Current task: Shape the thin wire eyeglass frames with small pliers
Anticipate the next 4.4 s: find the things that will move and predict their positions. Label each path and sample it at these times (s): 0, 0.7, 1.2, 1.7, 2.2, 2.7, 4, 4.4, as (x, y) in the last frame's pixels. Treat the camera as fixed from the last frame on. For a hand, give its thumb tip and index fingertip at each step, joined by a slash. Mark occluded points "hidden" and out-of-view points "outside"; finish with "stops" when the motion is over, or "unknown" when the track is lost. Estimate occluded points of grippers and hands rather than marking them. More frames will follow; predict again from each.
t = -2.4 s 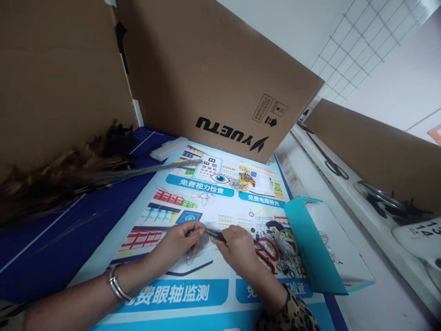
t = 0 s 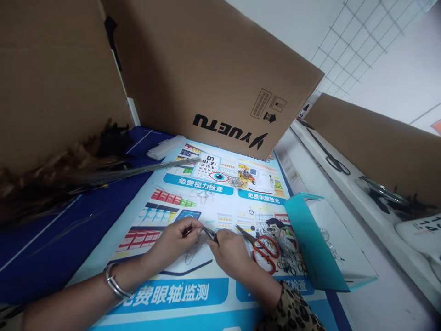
small dark needle-nose pliers: (212, 235) (207, 224) (205, 219) (224, 205) (225, 214) (219, 213) stops
thin wire eyeglass frame: (199, 235) (196, 226) (193, 220) (203, 216) (203, 219) (203, 224) (200, 228) (201, 222)
left hand: (201, 231)/(202, 232) (196, 217)/(196, 220) (194, 210)/(194, 214) (197, 211)/(194, 218) (199, 215)/(196, 222) (202, 224)/(198, 229) (202, 228)/(197, 233) (199, 224)/(197, 228)
right hand: (211, 241)/(217, 241) (204, 228)/(211, 231) (201, 223)/(208, 228) (220, 209)/(212, 212) (210, 221)/(211, 219) (208, 219)/(208, 220) stops

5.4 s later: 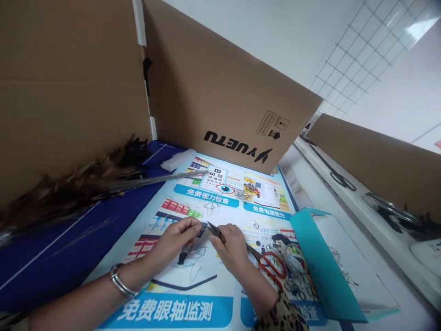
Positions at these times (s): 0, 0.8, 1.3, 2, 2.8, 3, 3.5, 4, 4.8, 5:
thin wire eyeglass frame: (203, 233) (201, 235) (201, 236) (202, 232) (202, 225) (203, 223) (205, 221) stops
left hand: (201, 226)/(199, 234) (202, 226)/(202, 232) (203, 228)/(202, 233) (198, 220)/(204, 229) (197, 218)/(202, 224) (198, 218)/(201, 224) (196, 217)/(200, 218) stops
right hand: (213, 235)/(217, 234) (209, 241)/(217, 242) stops

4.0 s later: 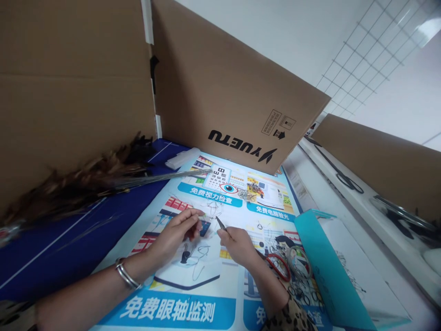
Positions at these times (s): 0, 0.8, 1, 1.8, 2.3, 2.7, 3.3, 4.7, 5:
small dark needle-nose pliers: (223, 226) (223, 225) (222, 226) (219, 229) (218, 231) (222, 233) (216, 266) (213, 249) (217, 249)
left hand: (199, 216)/(204, 216) (199, 215)/(203, 215) (200, 216)/(203, 215) (207, 223)/(210, 216) (206, 224)/(206, 230) (201, 217)/(201, 221) stops
right hand: (221, 229)/(223, 244) (222, 229)/(223, 244) (221, 229)/(222, 243) (217, 233)/(223, 243) (216, 235)/(223, 246) (220, 239)/(230, 242) (217, 274)/(228, 263) (216, 257)/(225, 253) (218, 256)/(229, 253)

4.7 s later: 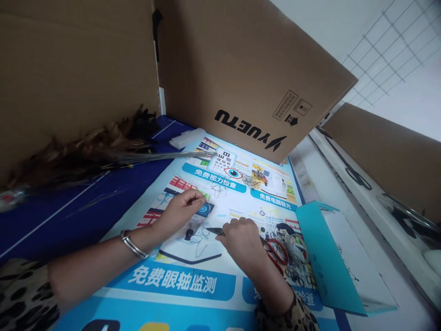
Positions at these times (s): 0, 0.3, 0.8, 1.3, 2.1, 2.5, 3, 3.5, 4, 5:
small dark needle-nose pliers: (217, 231) (221, 231) (222, 225) (226, 230) (225, 230) (220, 227) (229, 223) (230, 223) (231, 215) (228, 214)
thin wire eyeglass frame: (207, 200) (207, 199) (208, 201) (207, 200) (206, 199) (206, 199) (213, 209) (216, 222) (213, 213) (213, 212)
left hand: (206, 200)/(205, 205) (206, 199)/(205, 205) (207, 201)/(204, 207) (207, 200)/(204, 207) (206, 198)/(203, 205) (205, 198)/(202, 205) (211, 208)/(210, 214) (214, 220)/(216, 224) (211, 204)/(209, 213) (211, 206)/(209, 213)
right hand: (219, 238)/(228, 236) (221, 237)/(232, 236) (221, 232)/(232, 232) (226, 236)/(236, 234) (225, 234)/(235, 232) (223, 231)/(230, 230) (229, 229)/(239, 229) (230, 230)/(241, 230) (227, 221)/(235, 220) (226, 217)/(233, 217)

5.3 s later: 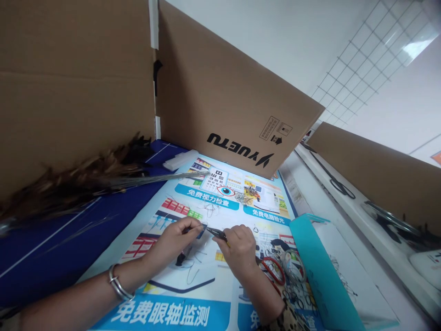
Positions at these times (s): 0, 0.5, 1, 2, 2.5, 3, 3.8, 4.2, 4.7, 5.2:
thin wire eyeglass frame: (204, 233) (203, 233) (203, 233) (202, 236) (204, 237) stops

